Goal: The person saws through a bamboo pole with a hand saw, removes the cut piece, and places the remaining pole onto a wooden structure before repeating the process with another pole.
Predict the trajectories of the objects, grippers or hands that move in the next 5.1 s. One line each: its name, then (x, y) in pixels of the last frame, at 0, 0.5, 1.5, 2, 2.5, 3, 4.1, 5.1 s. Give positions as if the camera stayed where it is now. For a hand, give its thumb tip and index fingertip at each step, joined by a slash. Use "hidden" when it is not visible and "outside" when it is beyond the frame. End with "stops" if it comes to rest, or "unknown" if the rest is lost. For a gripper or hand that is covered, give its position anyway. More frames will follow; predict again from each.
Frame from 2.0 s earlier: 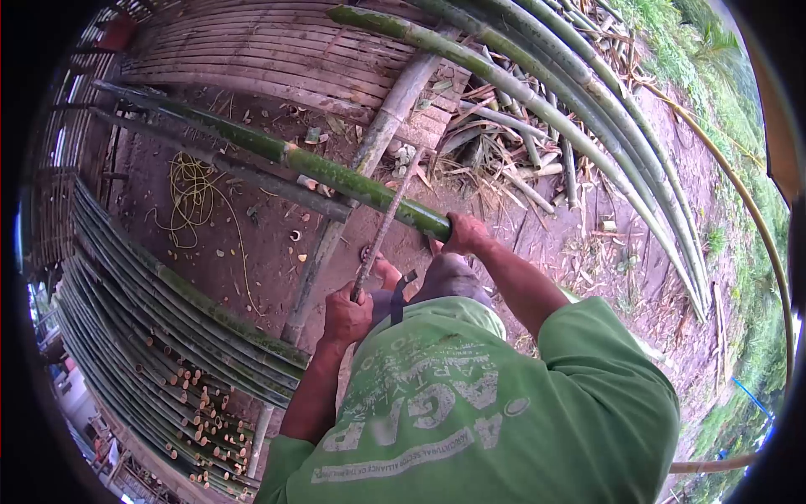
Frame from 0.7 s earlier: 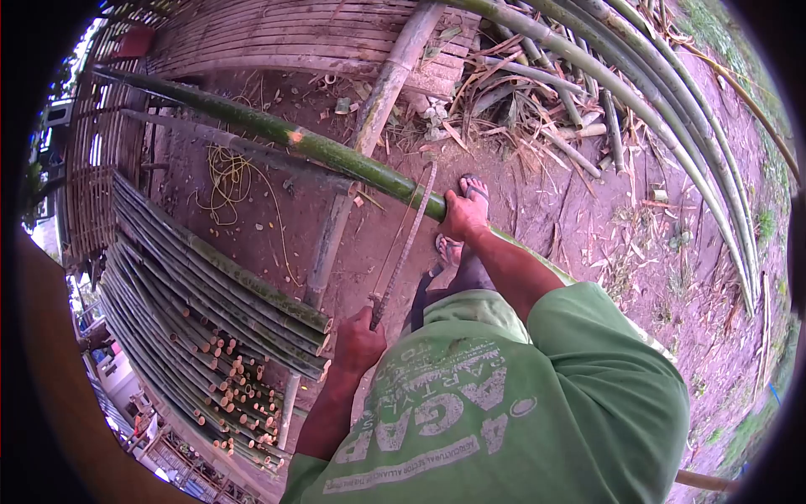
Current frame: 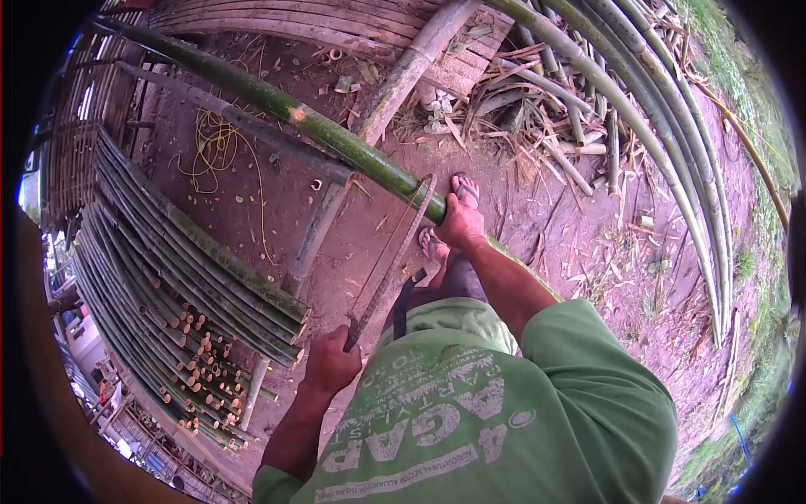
bow saw with orange blade: (392, 261) (396, 253) (425, 196) (431, 199) (434, 183) (450, 163) (433, 193) (408, 264)
green bamboo pole: (292, 112) (296, 109) (294, 111) (299, 106) (302, 108) (306, 96) (294, 136) (304, 127)
left hand: (357, 340)/(352, 338) (354, 333)/(350, 329) (386, 259)/(384, 257) (387, 290)/(383, 285) (399, 241)/(397, 238) (414, 232)/(410, 224) (405, 253)/(402, 249) (379, 345)/(370, 342)
right hand: (440, 227)/(451, 208) (439, 229)/(450, 204) (445, 224)/(449, 185) (444, 210)/(453, 188) (444, 213)/(448, 195) (447, 205)/(461, 173) (440, 229)/(450, 212) (453, 230)/(454, 194)

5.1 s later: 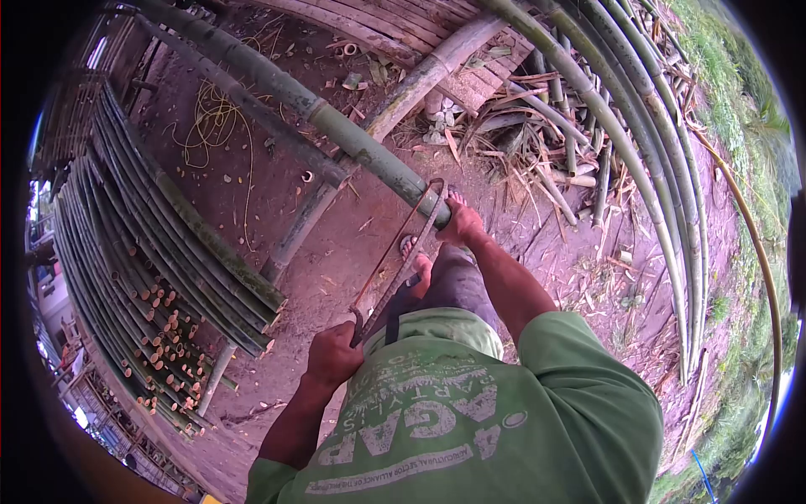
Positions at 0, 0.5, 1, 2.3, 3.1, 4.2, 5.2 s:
bow saw with orange blade: (399, 262) (441, 191) (410, 232) (330, 200) (247, 293) (304, 224) (303, 233)
green bamboo pole: (315, 111) (315, 107) (322, 106) (198, 162) stops
long mossy green bamboo pole: hidden hidden hidden (512, 224) (499, 187) (459, 162) (453, 181)
left hand: (360, 341)/(352, 336) (401, 252)/(395, 247) (364, 306)/(361, 301) (324, 319)/(316, 330) (295, 368)/(295, 383) (326, 282)/(319, 286) (337, 282)/(331, 283)
right hand: (442, 236)/(448, 202) (446, 230)/(449, 206) (450, 234)/(448, 216) (481, 182)/(489, 150) (281, 279)/(273, 249) (477, 199)/(484, 181) (482, 220)/(487, 202)

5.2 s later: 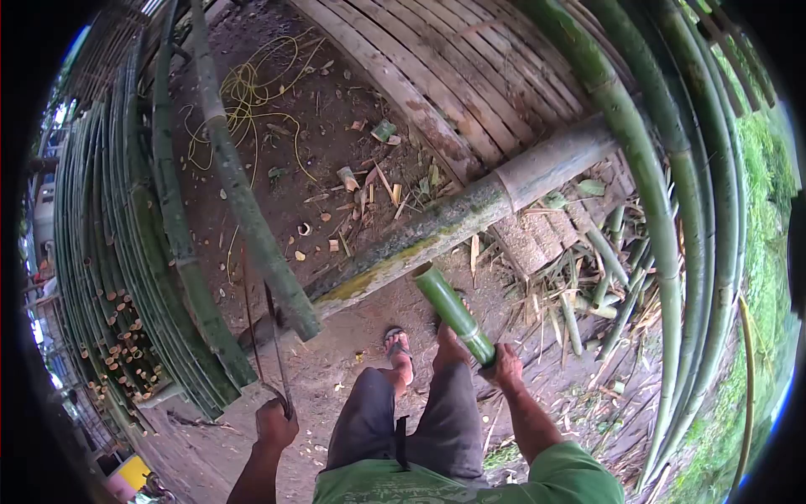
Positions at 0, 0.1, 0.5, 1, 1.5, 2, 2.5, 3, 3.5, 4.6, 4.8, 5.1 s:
bow saw with orange blade: (267, 343) (268, 330) (260, 350) (249, 356) (200, 299) (184, 262) (187, 273) (212, 250) (213, 270) (300, 385) (313, 394) (315, 394)
long mossy green bamboo pole: (463, 325) (470, 344) hidden (283, 135) (129, 103) (87, 81) (146, 58) (152, 52) (155, 53) (168, 124) (168, 118) (176, 133)
left hand: (294, 412)/(287, 412) (288, 418)/(281, 417) (268, 432)/(269, 424) (241, 405)/(241, 397) (214, 350)/(214, 348) (197, 345)/(198, 342) (196, 357)/(201, 348) (219, 328)/(222, 318) (222, 350)/(228, 337) (237, 440)/(222, 430) (241, 438)/(228, 431) (237, 438)/(235, 429)
right hand: (482, 369)/(495, 350) (488, 396)/(504, 375) (285, 306)/(378, 81) (505, 349)/(522, 317) (301, 319)/(331, 286) (173, 184)/(203, 159) (243, 182)/(279, 112) (284, 218)/(305, 172) (369, 324)/(414, 294) (388, 378)/(429, 345) (389, 376)/(428, 352) (414, 370)/(431, 354)

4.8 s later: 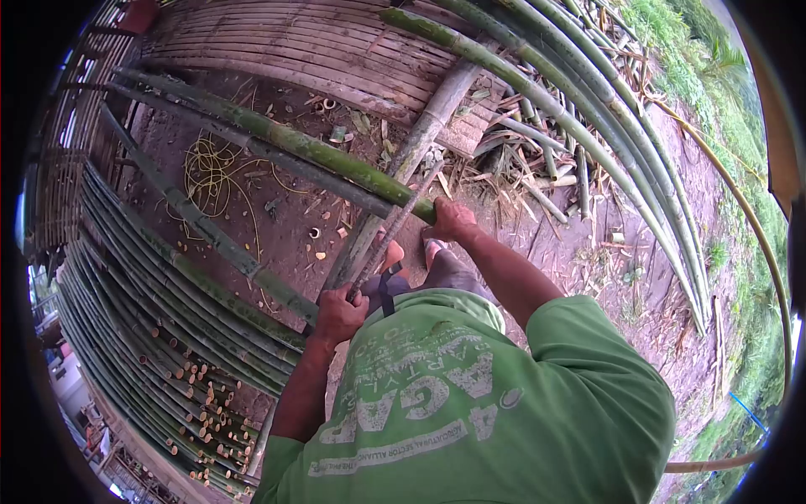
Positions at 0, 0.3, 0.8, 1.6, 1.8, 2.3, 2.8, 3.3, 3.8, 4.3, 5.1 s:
bow saw with orange blade: (395, 229) (396, 234) (401, 242) (400, 252) (427, 207) (418, 225) (432, 212) (402, 248) (418, 217) (424, 219) (416, 224)
long mossy green bamboo pole: (277, 132) (287, 136) (302, 147) (304, 146) (305, 149) (284, 155) (285, 163) (293, 164) (297, 169) (292, 178) (287, 185)
left hand: (366, 297)/(355, 301) (363, 300)/(358, 299) (370, 310)/(365, 308) (370, 323)/(363, 324) (401, 260)/(395, 260) (393, 284)/(390, 279) (428, 253)/(412, 249) (376, 315)/(363, 317) (393, 265)/(387, 265) (397, 266)/(392, 266) (379, 282)/(377, 283)
right hand: (427, 232)/(440, 212) (438, 223)/(443, 213) (438, 238)/(441, 229) (437, 239)/(439, 228) (439, 244)/(439, 233) (424, 258)/(428, 247) (414, 258)/(421, 236) (423, 259)/(429, 246) (422, 259)/(424, 248) stops

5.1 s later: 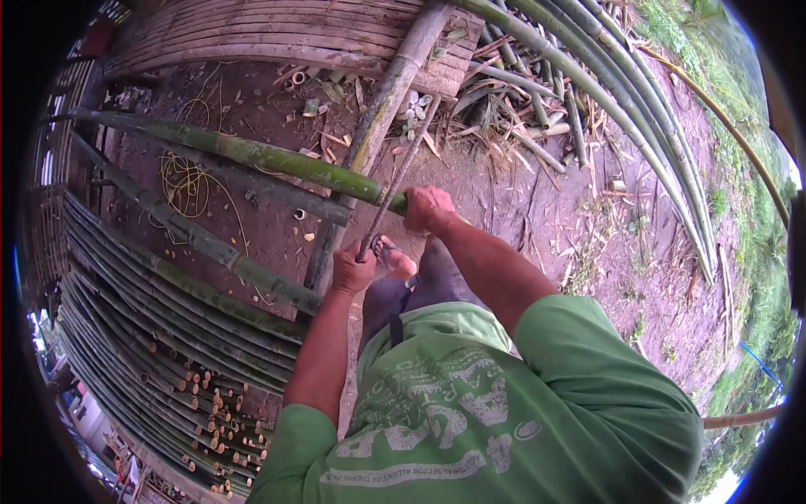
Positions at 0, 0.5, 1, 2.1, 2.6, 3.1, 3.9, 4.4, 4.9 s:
bow saw with orange blade: (401, 176) (369, 257) (405, 169) (396, 176) (390, 187) (392, 279) (279, 385) (260, 385) (280, 398)
long mossy green bamboo pole: (246, 151) (241, 151) (241, 148) (237, 147) (236, 151) (203, 132) (148, 209) (162, 212) (150, 265)
short green bamboo offcut: hidden hidden hidden hidden hidden (655, 74) (414, 76) (469, 170) (469, 170)
left hand: (367, 249)/(365, 250) (351, 347)/(341, 339) (378, 239)/(370, 242) (381, 231)/(377, 228) (368, 241)/(370, 235) (364, 360)/(355, 360) (346, 420)/(346, 434) (322, 427)/(322, 440) (343, 432)/(347, 442)
right hand: (415, 218)/(414, 207) (413, 216)/(415, 207) (413, 216)/(415, 203) (406, 226)/(411, 211) (415, 222)/(422, 209) (664, 48)/(663, 60) (279, 318)/(280, 278) (358, 292)/(354, 260) (342, 284)/(328, 248)

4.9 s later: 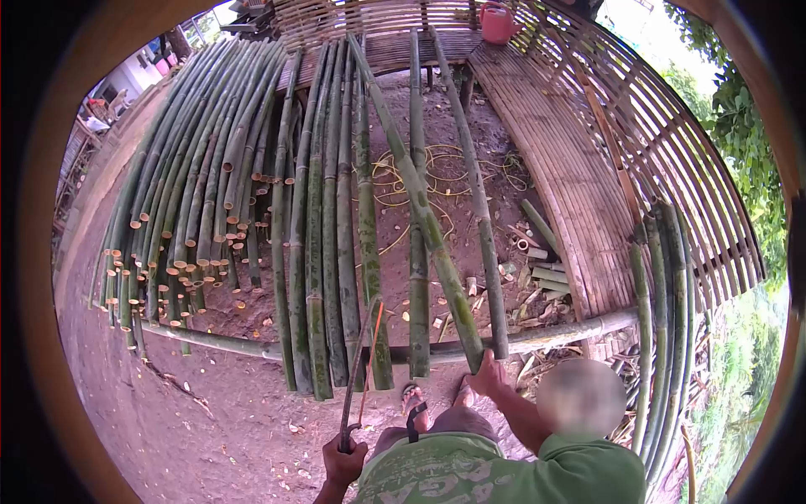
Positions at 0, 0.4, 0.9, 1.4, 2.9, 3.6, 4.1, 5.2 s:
bow saw with orange blade: (360, 372) (308, 362) (322, 382) (355, 349) (445, 363) (578, 359) (596, 336) (521, 358)
green bamboo pole: (418, 202) (418, 202) (423, 198) (450, 214) hidden hidden hidden hidden
long mossy green bamboo pole: (419, 202) (328, 231) (302, 215) (302, 215) hidden hidden hidden hidden
left hand: (364, 442)/(353, 450) (334, 444)/(324, 458) (337, 454)/(327, 461) (354, 422)/(341, 428) (394, 431)/(385, 432) (554, 421)/(551, 422) (568, 381)/(563, 385) (513, 420)/(508, 427)
right hand: (468, 378)/(486, 355) (369, 395)/(383, 362) (412, 378)/(435, 365) (464, 405)/(485, 403) (525, 450)/(534, 449) (605, 443)/(608, 444) (591, 457)/(594, 455) (631, 424)/(649, 407)

